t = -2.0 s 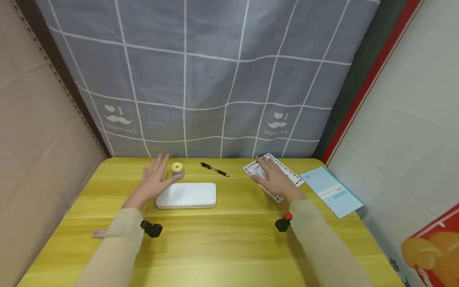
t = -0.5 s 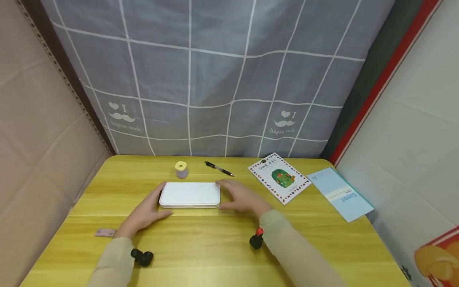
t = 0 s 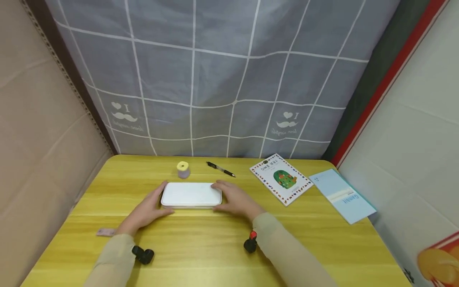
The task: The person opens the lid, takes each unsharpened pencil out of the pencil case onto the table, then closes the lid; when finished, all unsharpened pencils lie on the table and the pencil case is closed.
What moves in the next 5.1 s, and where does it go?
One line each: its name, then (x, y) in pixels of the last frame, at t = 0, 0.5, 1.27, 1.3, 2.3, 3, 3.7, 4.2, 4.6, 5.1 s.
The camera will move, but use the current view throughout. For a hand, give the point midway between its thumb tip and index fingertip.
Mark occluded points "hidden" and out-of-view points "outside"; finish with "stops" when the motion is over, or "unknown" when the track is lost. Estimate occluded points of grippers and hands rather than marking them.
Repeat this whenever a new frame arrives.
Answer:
white pencil case: (191, 195) (191, 194) (191, 195) (191, 195) (191, 195) (191, 196) (194, 189) (191, 186) stops
right hand: (211, 198) (210, 199) (210, 200) (210, 200) (210, 197) (212, 183) (220, 180) (211, 194) stops

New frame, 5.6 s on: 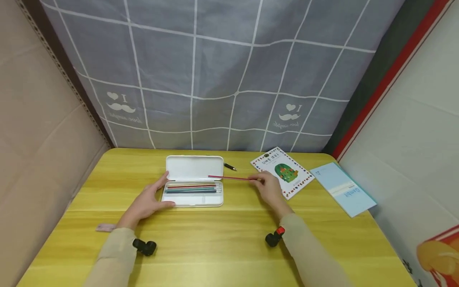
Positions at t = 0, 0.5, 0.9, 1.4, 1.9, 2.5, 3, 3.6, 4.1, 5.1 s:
red pencil: (234, 178) (247, 185) stops
light blue pencil: hidden hidden hidden hidden hidden (190, 189) (190, 188) (194, 182) (229, 181) (249, 190)
right hand: (248, 181) (262, 185) (266, 184) (264, 186) (261, 181) (214, 185) (207, 188) (217, 185) (250, 181) (267, 191)

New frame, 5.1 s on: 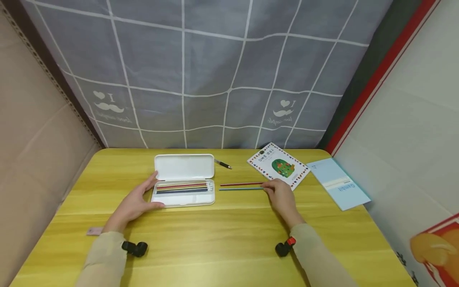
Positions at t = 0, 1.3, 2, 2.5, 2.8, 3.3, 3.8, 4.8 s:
right hand: (264, 189) (265, 190) (251, 174) (211, 179) (201, 187) (200, 188) (200, 192) (204, 187)

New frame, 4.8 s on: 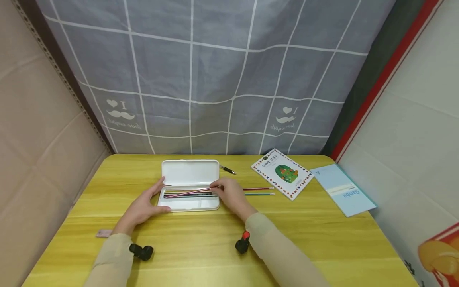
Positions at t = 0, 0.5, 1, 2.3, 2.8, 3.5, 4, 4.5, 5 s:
red striped pencil: (191, 192) (212, 183) (240, 185) (250, 199) stops
right hand: (209, 190) (230, 182) (258, 186) (266, 201) (266, 200) (238, 184) (206, 193) stops

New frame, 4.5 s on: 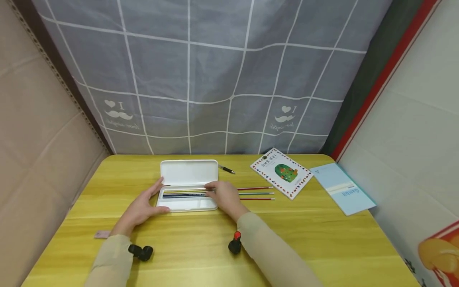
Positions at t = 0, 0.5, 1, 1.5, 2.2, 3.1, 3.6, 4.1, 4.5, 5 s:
dark blue pencil: hidden (189, 193) (189, 193) (188, 188) (214, 184) (244, 200) (249, 204) stops
right hand: (203, 192) (202, 193) (202, 194) (203, 191) (230, 188) (258, 202) (263, 205) (263, 206) (262, 204) (244, 185)

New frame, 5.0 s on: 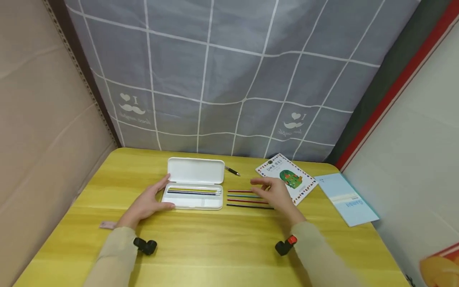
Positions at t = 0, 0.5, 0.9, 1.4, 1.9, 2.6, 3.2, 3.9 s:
yellow pencil: (194, 190) (194, 190) (194, 190) (194, 189) (195, 190) (220, 191) (248, 204) (254, 212)
right hand: (250, 187) (222, 189) (212, 193) (210, 192) (210, 193) (237, 195) (264, 206) (270, 216)

